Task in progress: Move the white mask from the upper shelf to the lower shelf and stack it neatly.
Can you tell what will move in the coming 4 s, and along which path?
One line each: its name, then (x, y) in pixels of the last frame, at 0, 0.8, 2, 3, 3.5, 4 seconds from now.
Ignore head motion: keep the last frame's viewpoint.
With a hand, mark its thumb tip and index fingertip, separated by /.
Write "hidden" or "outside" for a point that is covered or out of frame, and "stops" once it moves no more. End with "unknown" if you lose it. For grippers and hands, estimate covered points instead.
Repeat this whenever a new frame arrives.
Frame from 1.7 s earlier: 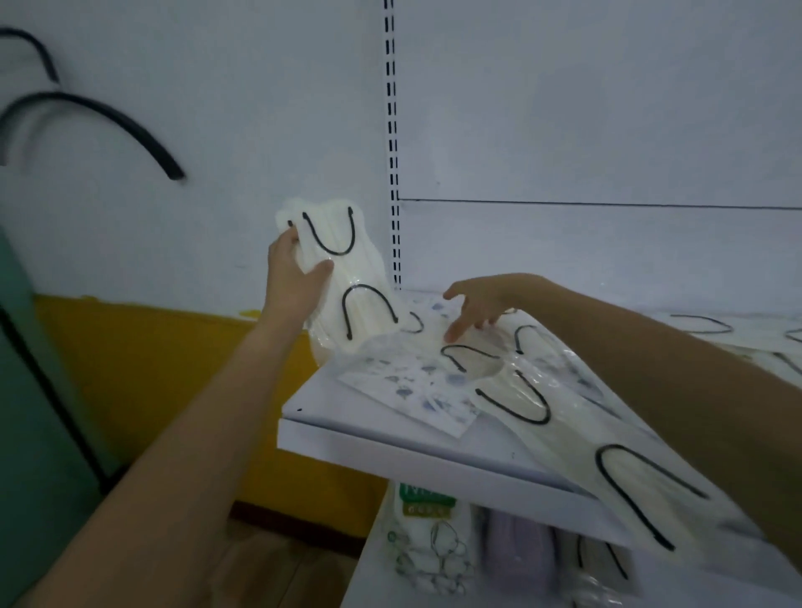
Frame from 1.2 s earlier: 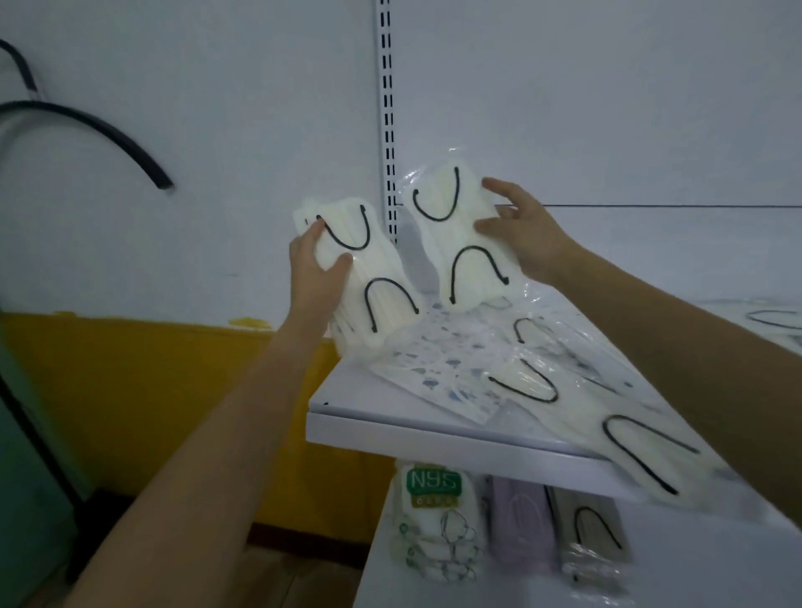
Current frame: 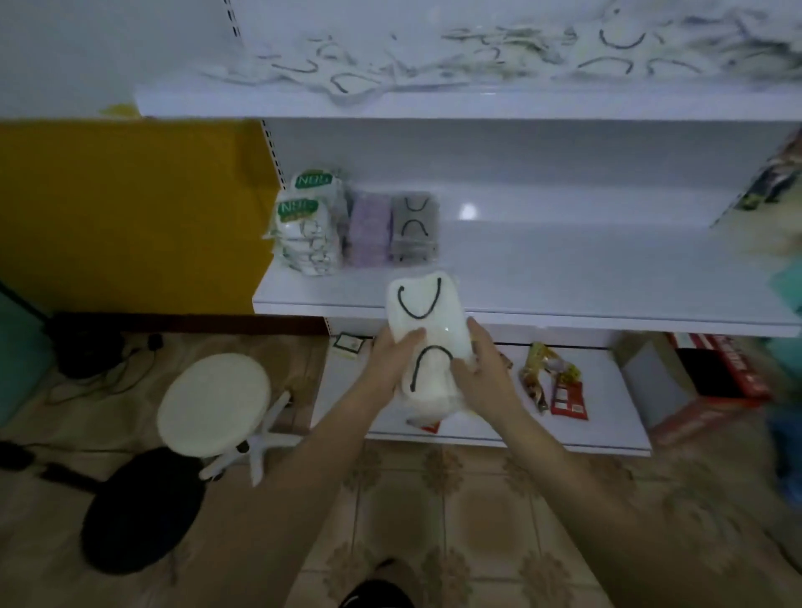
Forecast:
stack of white masks: (427, 341) (471, 259) (452, 230) stops
stack of white masks: (326, 75) (326, 75) (326, 75) (308, 39) outside outside
white mask with black loops: hidden hidden hidden hidden (413, 36) (374, 40)
left hand: (424, 333)/(421, 319) (459, 285)/(443, 276) (403, 229)/(409, 218) (301, 21)/outside outside outside
right hand: (449, 354)/(462, 317) (484, 291)/(487, 276) (446, 222)/(427, 202) (423, 53)/(435, 25) (406, 13)/outside (366, 31)/(372, 21)

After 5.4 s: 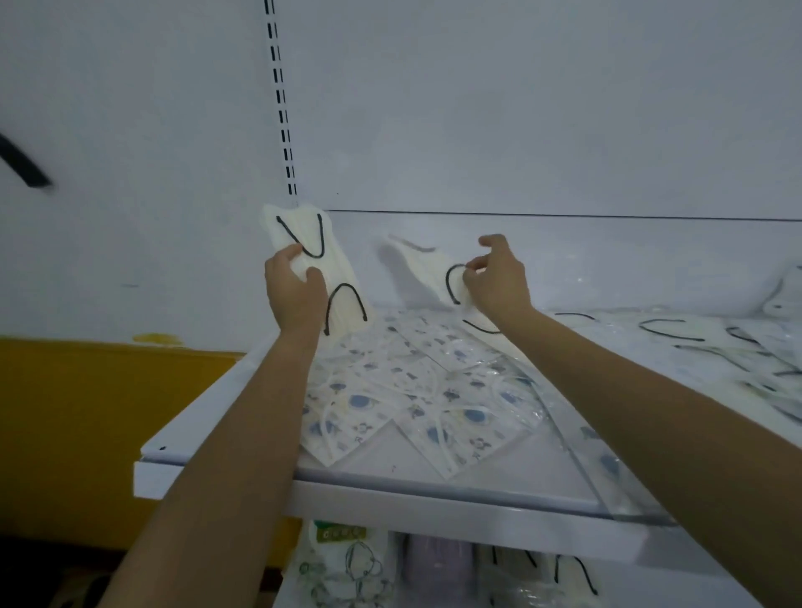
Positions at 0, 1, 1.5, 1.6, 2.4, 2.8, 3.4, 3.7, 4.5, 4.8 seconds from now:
stack of white masks: (321, 273) (381, 279) (377, 256) (388, 247) (556, 282) (539, 280) (709, 274) (794, 357) outside outside
white mask with black loops: (508, 336) (511, 356) (493, 340) (488, 291) hidden hidden hidden hidden hidden hidden
white mask with black loops: (683, 331) (683, 331) (683, 331) (683, 331) (698, 332) (726, 254) hidden hidden hidden hidden
left hand: (308, 268)/(298, 244) (356, 288)/(365, 250) (352, 275)/(358, 229) (365, 260)/(372, 217) (540, 281)/(528, 241) (529, 281)/(506, 244) (697, 289)/(634, 220) (776, 348)/(716, 239) outside outside
right hand: (470, 266)/(479, 236) (508, 363)/(508, 321) (493, 310)/(477, 274) (509, 268)/(507, 225) (682, 337)/(704, 320) (778, 263)/(774, 226) outside outside outside outside

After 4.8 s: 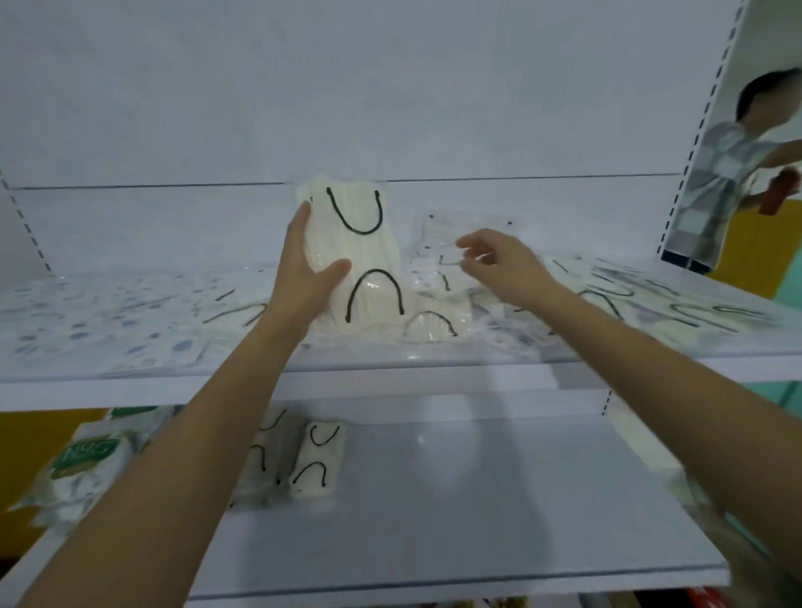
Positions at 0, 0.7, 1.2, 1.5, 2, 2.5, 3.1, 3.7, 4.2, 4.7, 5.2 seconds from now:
stack of white masks: (357, 257) (353, 263) (404, 261) (350, 298) outside (336, 567) (320, 443) (308, 455) (308, 455) hidden hidden
white mask with black loops: (435, 313) (463, 281) (421, 263) hidden hidden hidden hidden hidden hidden hidden hidden
stack of white masks: hidden hidden hidden hidden hidden hidden hidden hidden hidden (609, 294) (579, 291)
left hand: (345, 261)/(307, 204) (341, 269)/(320, 223) (368, 226)/(366, 218) (335, 289)/(278, 228) outside/(166, 578) (337, 570)/(321, 545) (313, 465)/(308, 450) (276, 528)/(279, 509) (356, 492)/(369, 460) (540, 285)/(550, 269) (578, 303)/(545, 266)
right hand: (460, 258)/(455, 242) (482, 256)/(469, 238) (450, 254)/(439, 220) (391, 302)/(395, 245) outside/(266, 599) (363, 599)/(375, 552) (326, 468)/(343, 449) (338, 508)/(348, 473) (397, 489)/(387, 440) (670, 252)/(653, 236) (652, 291)/(650, 268)

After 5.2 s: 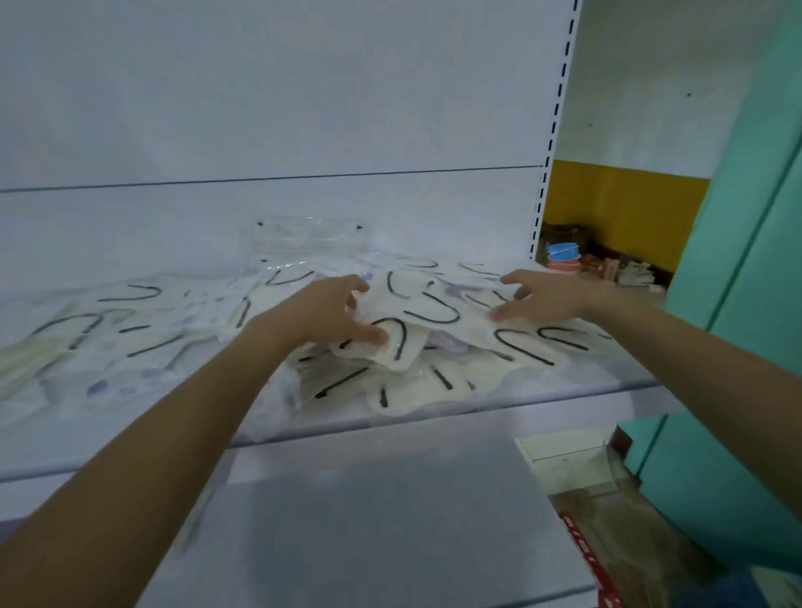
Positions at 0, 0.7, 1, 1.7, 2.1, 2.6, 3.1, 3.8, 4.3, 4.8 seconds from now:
stack of white masks: (391, 320) (324, 254) (308, 223) (324, 226) (320, 235) (297, 226) (300, 232) (282, 227) (322, 228) (304, 224)
white mask with black loops: (533, 321) (533, 321) (511, 320) (368, 236) hidden hidden hidden hidden hidden hidden
white mask with black loops: (451, 268) (451, 268) (451, 268) (451, 268) (451, 268) (428, 265) (445, 273) (428, 250) (323, 226) hidden
white mask with black loops: (479, 328) (479, 328) (479, 328) (479, 328) (479, 328) (479, 328) (479, 328) (479, 328) (479, 328) (463, 335)
left hand: (391, 335)/(370, 286) (317, 248)/(316, 228) (296, 225)/(290, 193) (317, 216)/(316, 199) (302, 244)/(292, 201) (287, 242)/(277, 211) (283, 251)/(282, 217) (272, 240)/(265, 208) (307, 224)/(294, 205) (294, 240)/(282, 188)
right hand: (486, 310)/(497, 279) (442, 295)/(444, 264) (492, 318)/(516, 287) (410, 215)/(409, 170) (439, 204)/(433, 183) (450, 266)/(445, 242) (455, 280)/(453, 253) (440, 242)/(445, 211) (350, 226)/(380, 189) (465, 338)/(451, 273)

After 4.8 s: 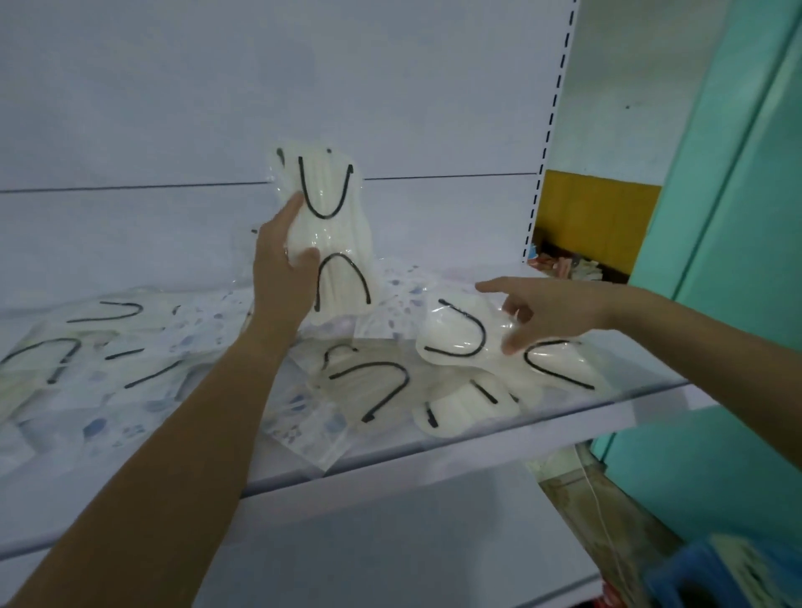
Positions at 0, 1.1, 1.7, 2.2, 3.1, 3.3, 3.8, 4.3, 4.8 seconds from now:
stack of white masks: (326, 234) (387, 239) (405, 217) (148, 235) outside outside outside outside outside
white mask with black loops: (505, 347) (403, 240) hidden hidden hidden hidden hidden hidden hidden
white mask with black loops: hidden (548, 343) (537, 142) hidden hidden hidden hidden hidden hidden
white mask with black loops: hidden hidden (275, 315) (275, 315) (284, 281) (213, 190) hidden hidden hidden
white mask with black loops: hidden hidden hidden hidden hidden hidden (36, 324) (92, 315) (178, 307)
left hand: (309, 251)/(294, 195) (378, 249)/(352, 201) (403, 206)/(385, 173) (136, 259)/(72, 184) outside outside outside outside outside
right hand: (496, 348)/(472, 282) (546, 338)/(531, 277) (583, 196)/(583, 136) (338, 265)/(326, 223) (302, 269)/(281, 238) (232, 185)/(219, 126) outside/(40, 299) (82, 331)/(122, 302) (189, 287)/(179, 271)

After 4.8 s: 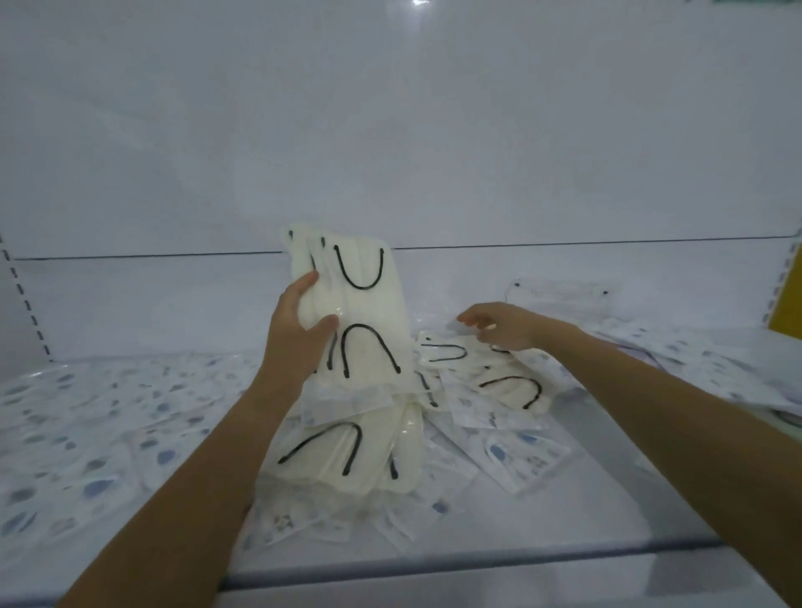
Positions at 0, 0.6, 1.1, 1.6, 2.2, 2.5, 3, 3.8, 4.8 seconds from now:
stack of white masks: (353, 311) (314, 296) (331, 304) (332, 309) (325, 303) (306, 300) (334, 304) (310, 300) (319, 296)
white mask with black loops: (461, 350) (431, 270) hidden hidden hidden hidden hidden hidden hidden
white mask with black loops: hidden hidden (448, 364) (448, 364) (441, 368) (447, 374) (362, 290) hidden hidden
bunch of white masks: hidden (418, 395) (418, 395) (418, 395) (418, 395) (418, 395) (418, 395) (422, 382) (455, 277)
left hand: (333, 315)/(316, 271) (292, 302)/(286, 265) (317, 313)/(296, 274) (321, 320)/(301, 283) (311, 315)/(290, 278) (292, 315)/(282, 267) (332, 291)/(320, 285) (296, 310)/(276, 279) (305, 309)/(299, 270)
right hand: (482, 333)/(462, 318) (420, 258)/(423, 238) (474, 360)/(453, 332) (526, 424)/(496, 362) (471, 369)/(457, 335) (467, 360)/(444, 331) (398, 292)/(394, 244) (396, 358)/(426, 336) (475, 269)/(478, 245)

